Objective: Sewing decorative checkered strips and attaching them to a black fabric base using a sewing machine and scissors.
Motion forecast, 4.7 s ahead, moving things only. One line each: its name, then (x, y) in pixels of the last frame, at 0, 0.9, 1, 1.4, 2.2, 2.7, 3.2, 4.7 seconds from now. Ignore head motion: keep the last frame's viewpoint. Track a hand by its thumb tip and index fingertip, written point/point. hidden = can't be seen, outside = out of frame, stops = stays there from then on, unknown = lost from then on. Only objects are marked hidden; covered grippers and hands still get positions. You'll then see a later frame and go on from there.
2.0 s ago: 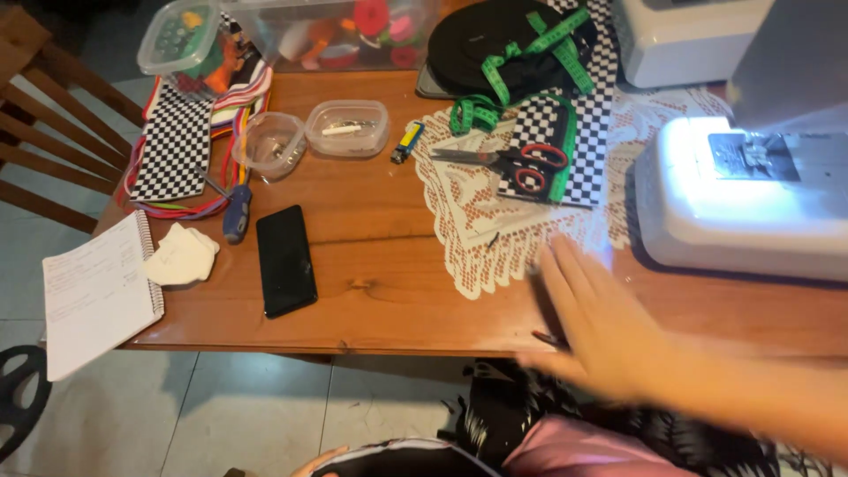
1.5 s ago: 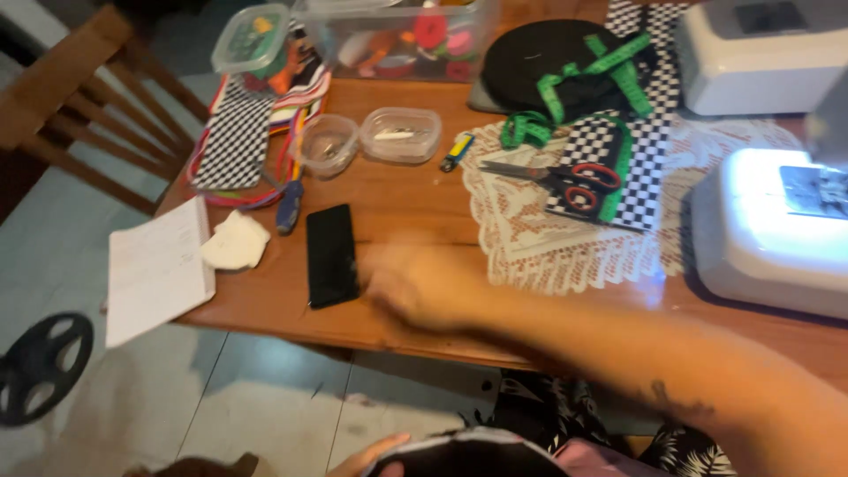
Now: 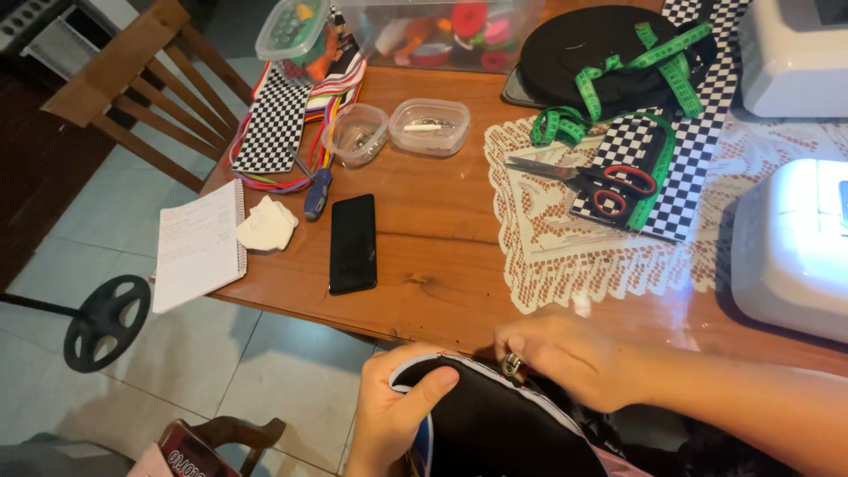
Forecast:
yellow and blue lighter: (513, 364) (519, 361) (520, 361) (518, 364) (522, 368) (513, 363) (520, 367) (436, 243)
black and blue bag panel with checkered straps: (490, 427) (494, 426) (494, 426) (485, 427) (477, 428) (488, 428) (467, 425) (418, 392)
left hand: (455, 371)/(459, 366) (460, 367)/(461, 359) (458, 367)/(460, 360) (447, 365)/(450, 360) (428, 362)/(428, 352) (452, 367)/(454, 359) (414, 360)/(414, 350) (331, 387)/(341, 383)
right hand: (514, 339)/(509, 372) (512, 339)/(531, 368) (513, 341)/(529, 368) (512, 345)/(532, 370) (514, 351)/(536, 372) (507, 344)/(533, 367) (512, 350)/(537, 373) (439, 252)/(431, 231)

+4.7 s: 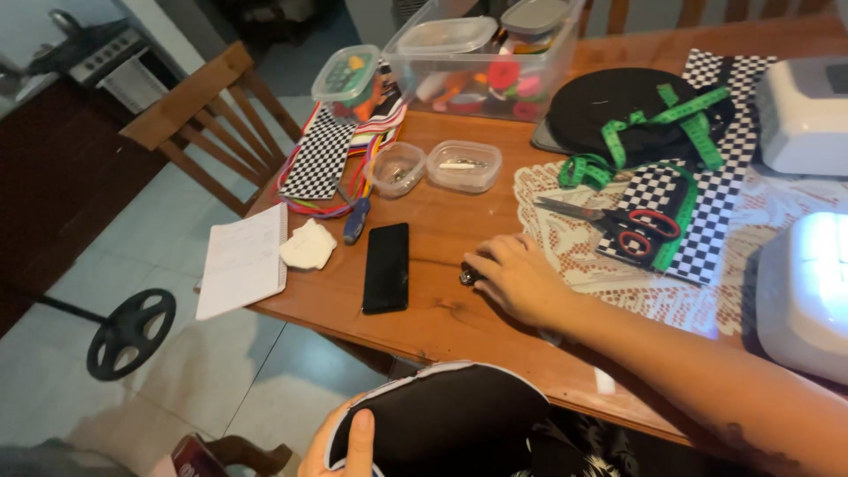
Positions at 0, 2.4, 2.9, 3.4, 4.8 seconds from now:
black and blue bag panel with checkered straps: (444, 421) (472, 37) stops
green measuring tape: (636, 139) (636, 139) (649, 146) (670, 207) (664, 192)
long black webbing strap: hidden (734, 78) (734, 78) (734, 78) (692, 219)
left hand: (365, 406)/(372, 404) (618, 112)/(607, 93) (609, 152)/(609, 144) (616, 249)/(640, 217) (652, 269)/(645, 244)

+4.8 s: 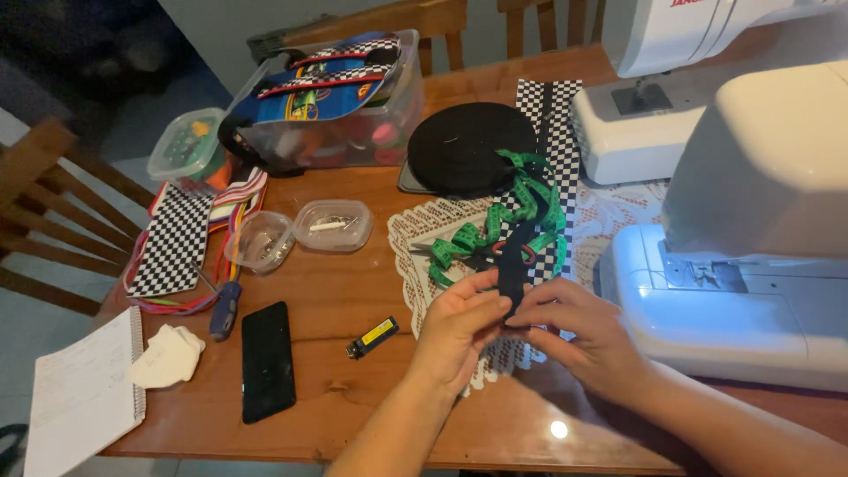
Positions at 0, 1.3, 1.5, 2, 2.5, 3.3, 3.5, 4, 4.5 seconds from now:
red and black scissors: (477, 254) (477, 254) (477, 254) (477, 254) (477, 254) (477, 254) (477, 254) (478, 261) (513, 259)
long black webbing strap: (511, 272) (517, 279) (519, 277) (524, 280) (534, 282) (555, 278) (555, 288) (544, 330) (501, 284)
left hand: (509, 305)/(503, 276) (505, 341)/(504, 328) (507, 340)/(497, 321) (503, 341)/(493, 319) (508, 345)/(503, 317) (541, 348)/(545, 295) (537, 364)/(549, 341) (553, 357)/(558, 379) (484, 301)/(503, 310)
right hand: (522, 332)/(510, 322) (531, 330)/(517, 317) (529, 343)/(515, 315) (529, 336)/(521, 328) (529, 338)/(528, 338) (536, 358)/(546, 354) (557, 355)/(553, 352) (500, 274)/(506, 263) (563, 269)/(555, 289)

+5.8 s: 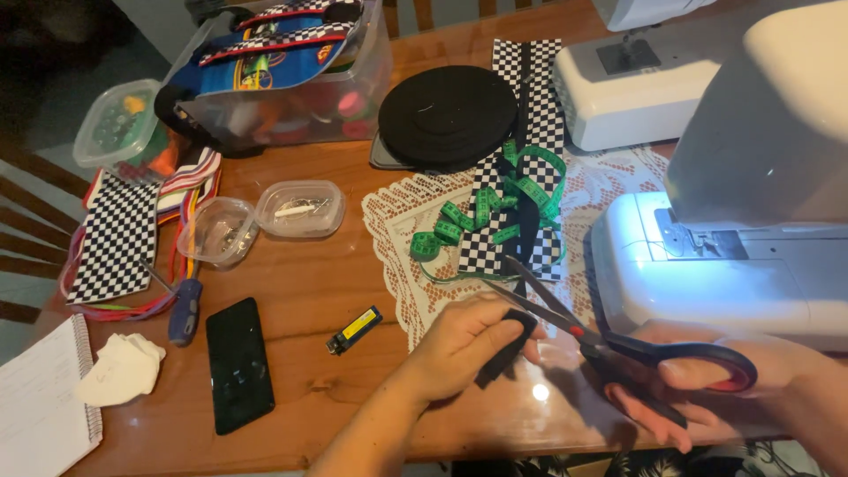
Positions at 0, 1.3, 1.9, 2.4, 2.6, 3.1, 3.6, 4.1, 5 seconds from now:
red and black scissors: (603, 344) (598, 351) (608, 294) (590, 322) (589, 404) (533, 466) (618, 397) (563, 379) (547, 373)
long black webbing strap: (525, 258) (534, 251) (595, 265) (595, 265) (595, 265) (550, 314) (510, 301) (515, 295) (502, 286)
short black webbing piece: hidden hidden (524, 351) (531, 346) (498, 384) hidden hidden hidden hidden
left hand: (521, 323)/(540, 341) (517, 326)/(506, 351) (534, 329)/(549, 351) (539, 329)/(547, 315) (485, 345)/(505, 361) (514, 363)/(534, 355) (479, 348)/(495, 359) (489, 349)/(510, 362) (483, 347)/(500, 364)
right hand: (670, 372)/(596, 377) (658, 381)/(626, 409) (568, 334)/(572, 312) (547, 330)/(562, 323) (592, 367)/(575, 364) (543, 464)/(555, 472) (621, 448)/(642, 462) (561, 419)/(607, 421) (543, 415)/(592, 413)

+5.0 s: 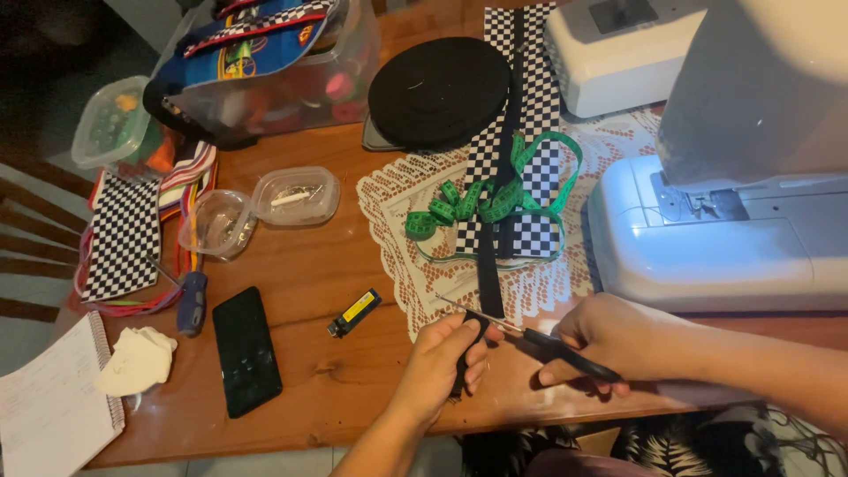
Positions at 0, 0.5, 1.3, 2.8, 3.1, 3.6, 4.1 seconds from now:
green measuring tape: (496, 199) (502, 179) (402, 113) (417, 80) stops
red and black scissors: (537, 342) (445, 223) outside (425, 95) stops
long black webbing strap: (489, 258) (514, 29) stops
short black webbing piece: hidden hidden (355, 213) (319, 204) (357, 186) (351, 191) (343, 198)
short black webbing piece: (462, 360) hidden hidden hidden (370, 219) (382, 217) (369, 179)
left hand: (477, 321)/(495, 336) (412, 234)/(414, 235) (348, 218)/(363, 228) (318, 209)/(281, 185) (347, 202)/(353, 189) (368, 200)/(351, 197) (353, 198)/(346, 201)
right hand: (536, 383)/(584, 379) (477, 277)/(477, 209) outside (344, 218)/(344, 209) (365, 202)/(371, 199) (364, 198)/(369, 192) (375, 188)/(375, 172)

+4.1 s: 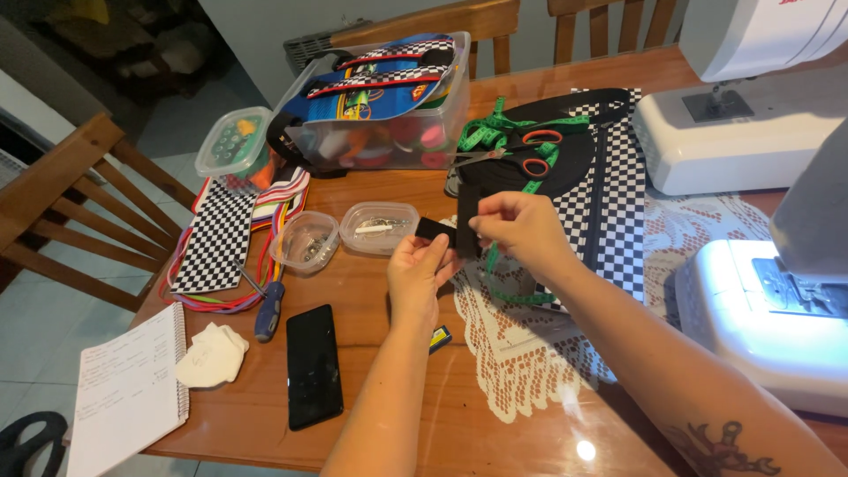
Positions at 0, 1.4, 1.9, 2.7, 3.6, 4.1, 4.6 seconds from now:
yellow and blue lighter: (439, 338) (439, 338) (417, 350) (573, 296) stops
short black webbing piece: (436, 233) (438, 231) (405, 231) (531, 295) stops
short black webbing piece: (468, 220) (465, 226) (415, 226) (513, 293) (521, 304) (519, 299) (518, 297)
left hand: (446, 234)/(437, 236) (456, 237)/(443, 236) (408, 232)/(395, 232) (511, 294)/(497, 285) (518, 303)/(503, 292) stops
right hand: (473, 228)/(473, 214) (462, 247)/(480, 227) (427, 345)/(417, 324) (578, 270)/(569, 310) (577, 287)/(571, 320) stops

